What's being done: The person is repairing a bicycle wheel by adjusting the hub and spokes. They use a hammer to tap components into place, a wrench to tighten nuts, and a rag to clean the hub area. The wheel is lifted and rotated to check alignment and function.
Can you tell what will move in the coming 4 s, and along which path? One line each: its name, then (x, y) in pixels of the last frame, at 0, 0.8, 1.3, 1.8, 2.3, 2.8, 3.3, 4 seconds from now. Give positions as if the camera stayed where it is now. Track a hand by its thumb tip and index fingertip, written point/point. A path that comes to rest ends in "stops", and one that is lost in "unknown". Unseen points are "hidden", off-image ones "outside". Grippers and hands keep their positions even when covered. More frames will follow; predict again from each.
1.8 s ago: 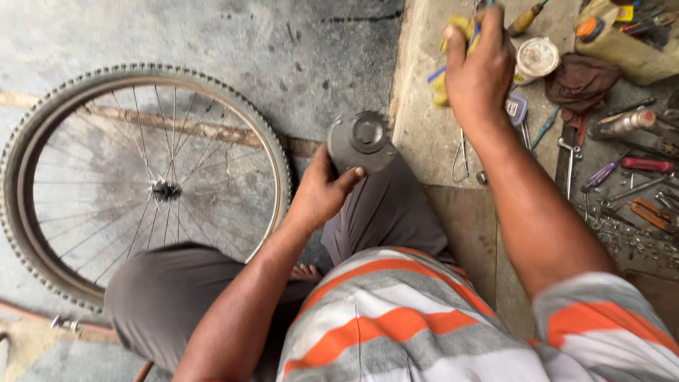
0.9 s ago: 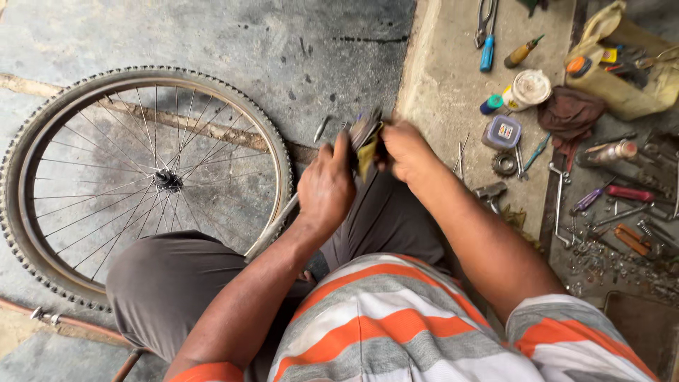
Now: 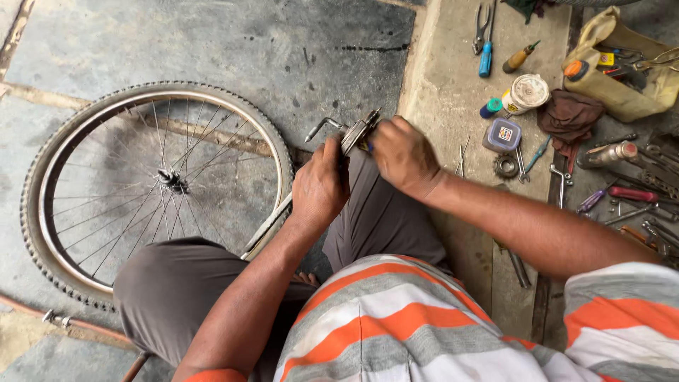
yellow rag with blue trim: (366, 138) (365, 140) (368, 121) (358, 148) (363, 117) (384, 158) (462, 211) (462, 211)
long-handled freewheel clamp tool: (350, 140) (350, 151) (347, 148) (346, 144) (339, 141) (342, 152) (379, 200) (296, 161)
toothed freewheel sprocket: (368, 124) hidden hidden (364, 129) (364, 131) (364, 133) (393, 213) (272, 147)
left hand: (342, 163)/(336, 143) (360, 171)/(351, 152) (354, 167)/(340, 152) (340, 161)/(329, 150) (338, 166)/(321, 145) (329, 163)/(330, 138) (387, 212)/(366, 183) (286, 139)/(314, 156)
right hand: (376, 147)/(367, 135) (363, 143)/(368, 130) (386, 137)/(378, 124) (359, 144)/(358, 141) (376, 141)/(363, 128) (406, 149)/(393, 146) (406, 148)/(402, 167) (338, 172)/(339, 165)

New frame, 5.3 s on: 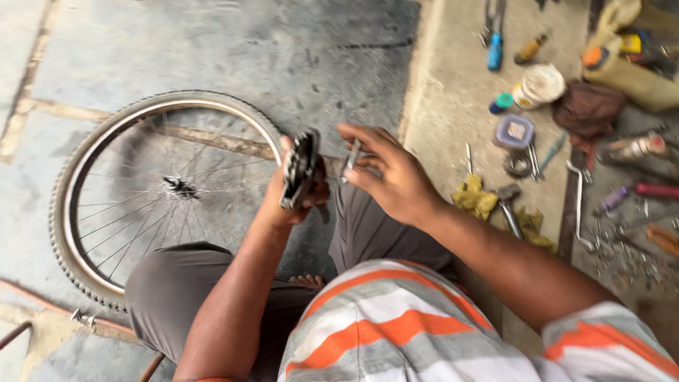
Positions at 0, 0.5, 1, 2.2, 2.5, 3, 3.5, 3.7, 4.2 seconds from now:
yellow rag with blue trim: (473, 197) (473, 197) (473, 197) (473, 197) (473, 197) (458, 174) (334, 138) (340, 166) (329, 167)
long-handled freewheel clamp tool: (300, 175) (296, 179) (296, 173) (585, 272) hidden hidden hidden hidden hidden
toothed freewheel sprocket: (307, 154) (304, 157) (302, 153) (329, 161) (354, 167) (345, 170) (328, 161) (334, 152) (327, 155)
left hand: (281, 140)/(313, 165) (280, 142)/(308, 176) (271, 141)/(310, 176) (311, 141)/(340, 140) (313, 139)/(358, 135) (311, 146)/(351, 134) (310, 148)/(331, 131) (315, 148)/(327, 122) (306, 143)/(322, 121)
right hand: (353, 173)/(346, 136) (361, 180)/(332, 158) (349, 211)/(341, 185) (571, 269)/(584, 271) (503, 235)/(514, 207) (474, 172)/(480, 163) (335, 164)/(333, 151) (340, 156)/(343, 148) (328, 155)/(330, 148)

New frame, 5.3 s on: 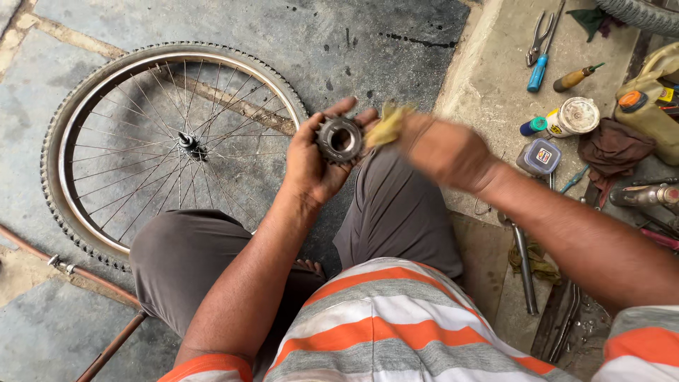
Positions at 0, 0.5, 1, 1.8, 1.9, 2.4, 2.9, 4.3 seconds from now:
yellow rag with blue trim: (388, 125) (377, 129) (458, 101) (485, 261) stops
toothed freewheel sprocket: (339, 139) (351, 137) (365, 158) (449, 181) (459, 181) (472, 186) (511, 195) (489, 171)
toothed freewheel sprocket: (541, 185) (541, 185) (541, 185) (557, 189) (557, 187) (563, 186) (545, 185) (524, 165)
left hand: (316, 107)/(355, 96) (326, 108)/(362, 97) (333, 112)/(385, 110) (445, 181)/(453, 173) (463, 182)/(462, 173) (484, 179)/(495, 172) (513, 189)/(519, 182) (501, 164)/(495, 163)
right hand: (404, 141)/(398, 129) (362, 160)/(367, 131) (456, 109)/(465, 99) (531, 200)/(545, 194) (539, 198)/(547, 195) (564, 198)/(545, 198) (544, 188)/(526, 195) (524, 197)/(529, 174)

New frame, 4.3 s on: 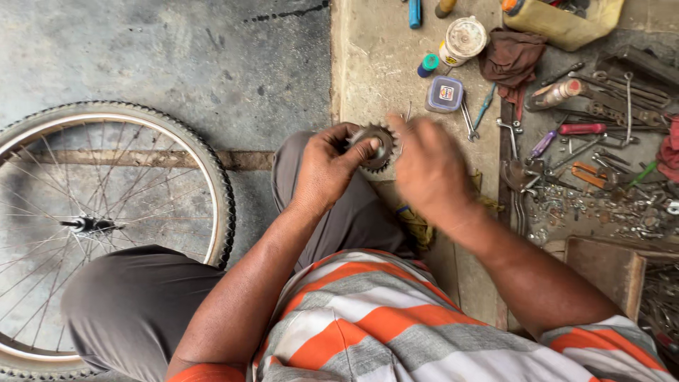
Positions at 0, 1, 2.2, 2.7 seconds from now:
toothed freewheel sprocket: (367, 151) (308, 167) (276, 175) (176, 249)
toothed freewheel sprocket: (373, 146) (304, 164) (282, 167) (172, 238)
left hand: (373, 141)/(371, 139) (255, 140)/(312, 142) (274, 174)/(266, 151) (172, 244)/(169, 226)
right hand: (406, 165)/(401, 142) (375, 163)/(378, 153) (420, 226)/(424, 215) (385, 205)/(393, 181)

